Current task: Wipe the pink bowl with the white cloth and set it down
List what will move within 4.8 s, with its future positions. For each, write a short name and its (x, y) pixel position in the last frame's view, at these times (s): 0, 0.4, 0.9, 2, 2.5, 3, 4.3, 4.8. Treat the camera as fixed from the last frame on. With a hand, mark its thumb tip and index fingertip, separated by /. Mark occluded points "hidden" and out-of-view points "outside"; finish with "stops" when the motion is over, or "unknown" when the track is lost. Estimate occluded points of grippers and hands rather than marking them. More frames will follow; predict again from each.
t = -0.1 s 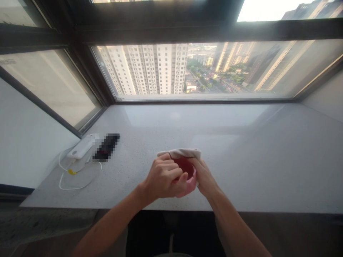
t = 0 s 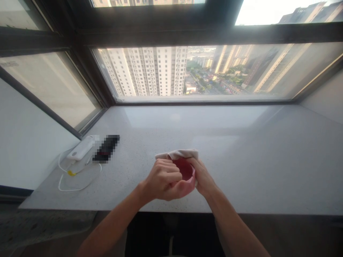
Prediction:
pink bowl: (181, 176) (179, 174) (176, 151) (175, 144) stops
white cloth: (178, 155) (174, 152) (189, 165) (188, 175) (174, 179) (173, 178) (175, 176) (180, 180)
left hand: (184, 179)/(171, 187) (173, 174)/(167, 185) (180, 149)/(178, 160) (177, 146)/(178, 149) (168, 173)/(165, 175) (167, 162)/(164, 163) (161, 187)/(166, 184) (171, 199)/(176, 194)
right hand: (184, 156)/(181, 158) (181, 154)/(178, 158) (185, 170)/(185, 159) (199, 173)/(193, 165) (180, 181)/(173, 175) (182, 171)/(178, 159) (188, 190)/(185, 187) (201, 192)/(195, 189)

